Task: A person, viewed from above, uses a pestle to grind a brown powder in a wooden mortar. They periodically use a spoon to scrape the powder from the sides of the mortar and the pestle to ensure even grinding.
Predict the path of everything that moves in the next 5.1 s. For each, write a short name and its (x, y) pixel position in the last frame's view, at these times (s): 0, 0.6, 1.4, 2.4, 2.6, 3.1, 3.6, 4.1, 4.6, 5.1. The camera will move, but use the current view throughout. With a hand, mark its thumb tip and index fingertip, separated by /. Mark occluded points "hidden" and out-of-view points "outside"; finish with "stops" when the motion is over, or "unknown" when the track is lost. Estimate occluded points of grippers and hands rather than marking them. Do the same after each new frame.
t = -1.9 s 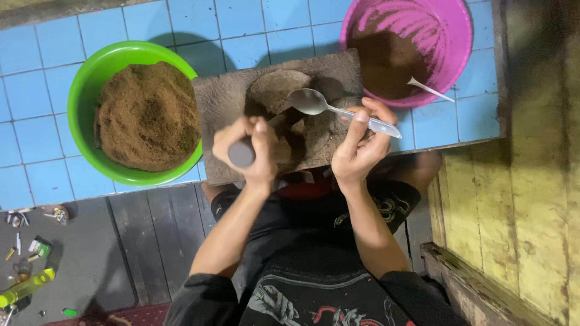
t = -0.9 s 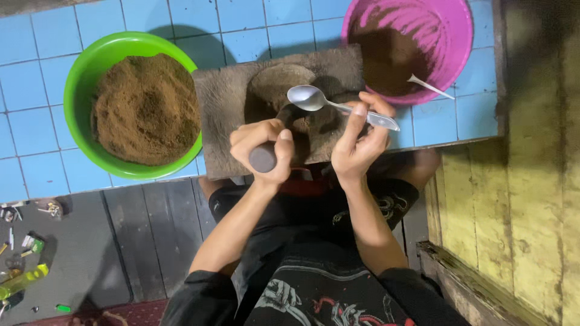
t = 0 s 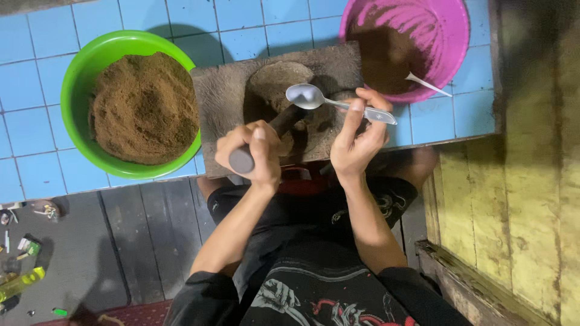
dark pestle: (268, 135) (271, 125) (275, 126) (258, 125) (245, 123) (260, 128) (263, 117) (250, 124) (272, 130) (253, 120)
left hand: (264, 128)/(267, 154) (274, 110)/(273, 138) (284, 118)/(280, 145) (249, 114)/(253, 141) (237, 117)/(239, 150) (262, 118)/(259, 145) (261, 93)/(266, 122) (223, 102)/(238, 138) (274, 123)/(277, 150) (250, 110)/(251, 141)

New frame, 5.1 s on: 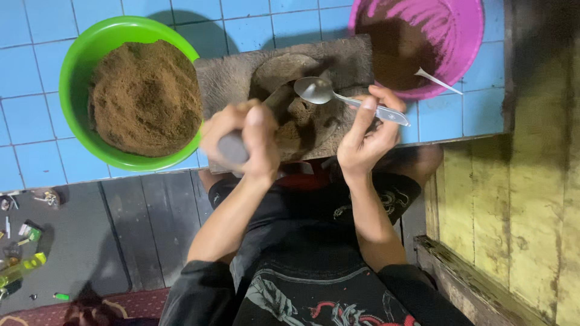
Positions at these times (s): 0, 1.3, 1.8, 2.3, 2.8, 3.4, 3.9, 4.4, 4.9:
dark pestle: (259, 116) (277, 124) (286, 116) (267, 124) (278, 127) (285, 129) (272, 138) (280, 130) (277, 126)
left hand: (256, 106)/(257, 138) (277, 109)/(274, 139) (293, 106)/(289, 137) (274, 112)/(268, 149) (286, 117)/(279, 148) (302, 130)/(288, 157) (283, 131)/(277, 161) (292, 118)/(285, 149) (285, 115)/(275, 145)

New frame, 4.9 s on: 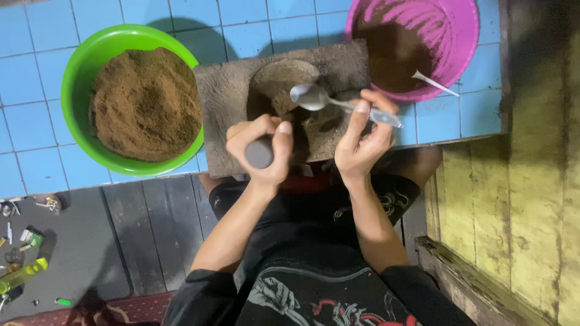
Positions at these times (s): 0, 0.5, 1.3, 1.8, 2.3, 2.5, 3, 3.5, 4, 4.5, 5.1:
dark pestle: (277, 132) (259, 147) (249, 151) (263, 142) (267, 128) (271, 133) (264, 139) (259, 144) (270, 135) (252, 130) (261, 129)
metal spoon: (343, 105) (342, 107) (340, 105) (338, 107) (339, 105) (340, 107) (338, 104) (340, 109) (338, 105) (352, 109) (360, 107)
left hand: (285, 122)/(275, 151) (276, 137)/(257, 168) (244, 151)/(239, 181) (267, 137)/(263, 164) (264, 115)/(267, 144) (273, 120)/(271, 151) (281, 121)/(272, 155) (254, 127)/(260, 157) (280, 116)/(277, 150) (245, 116)/(248, 147) (253, 110)/(258, 141)
right hand: (367, 106)/(364, 93) (365, 105)/(362, 94) (364, 104)/(362, 95) (364, 107)/(361, 94) (365, 102)/(363, 92) (365, 104)/(362, 95) (364, 103)/(363, 93) (363, 108)/(361, 97) (362, 104)/(361, 93) (379, 113)/(381, 96) (388, 117)/(390, 100)

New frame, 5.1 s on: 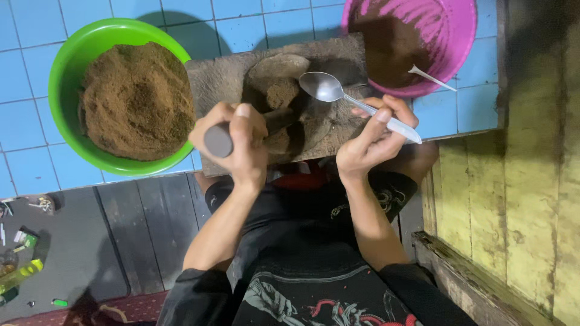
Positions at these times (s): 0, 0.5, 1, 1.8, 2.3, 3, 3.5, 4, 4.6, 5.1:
dark pestle: (256, 127) (275, 118) (249, 121) (269, 122) (255, 125) (235, 126) (205, 128) stops
metal spoon: (357, 103) (355, 104) (348, 102) (345, 101) (344, 104) (328, 90) (307, 109) (304, 128) (292, 123) (293, 122)
left hand: (247, 107)/(253, 139) (280, 106)/(275, 137) (243, 111)/(250, 139) (267, 108)/(272, 136) (258, 113)/(255, 144) (213, 112)/(224, 143) (96, 122)/(120, 143) (102, 131)/(126, 149) (103, 129)/(127, 145) (106, 128)/(130, 146)
right hand: (386, 113)/(388, 97) (385, 108)/(384, 94) (375, 106)/(373, 93) (370, 101)/(368, 90) (368, 103)/(365, 94) (346, 89)/(341, 82) (307, 110)/(305, 108) (299, 129)/(303, 138) (276, 128)/(281, 137) (280, 126)/(284, 135)

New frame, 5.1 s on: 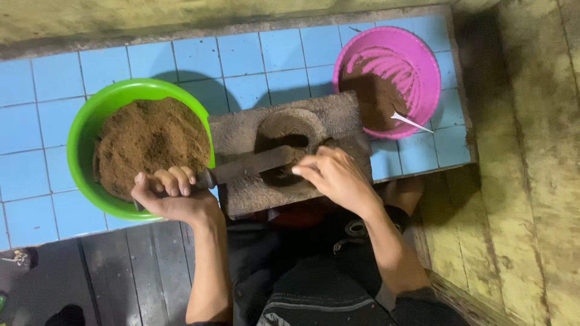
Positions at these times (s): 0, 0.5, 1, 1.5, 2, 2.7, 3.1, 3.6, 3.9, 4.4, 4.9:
metal spoon: (306, 166) (309, 165) (311, 164) (309, 169) (310, 182) (310, 168) (310, 181) (343, 167) (325, 153) (331, 150) (337, 156)
right hand: (296, 169)/(298, 176) (296, 168)/(298, 173) (298, 166)/(302, 173) (294, 174)/(303, 181) (296, 185)/(301, 192) (298, 175)/(308, 184) (299, 183)/(305, 189) (347, 156)/(339, 170) (330, 136)/(324, 156) (339, 135)/(324, 148) (351, 140)/(334, 154)

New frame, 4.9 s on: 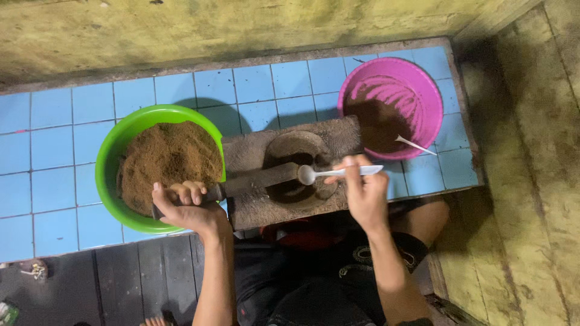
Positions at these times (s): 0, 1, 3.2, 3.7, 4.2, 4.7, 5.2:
metal spoon: (336, 173) (336, 176) (451, 145) (447, 132) (444, 125) (441, 131) (474, 167)
pink plastic bowl: (391, 109) (391, 109) (391, 109) (391, 109) (392, 108) (392, 133) (423, 148)
left hand: (153, 187)/(178, 203) (155, 189)/(180, 208) (260, 122)/(255, 128) (410, 94)/(398, 97) (396, 82)/(391, 75) (382, 94)/(388, 78) (412, 103)/(411, 109)
right hand: (349, 158)/(334, 171) (346, 168)/(337, 176) (482, 151)/(456, 153) (468, 133)/(448, 136) (458, 125)/(446, 131) (439, 125)/(435, 129) (486, 168)/(475, 171)

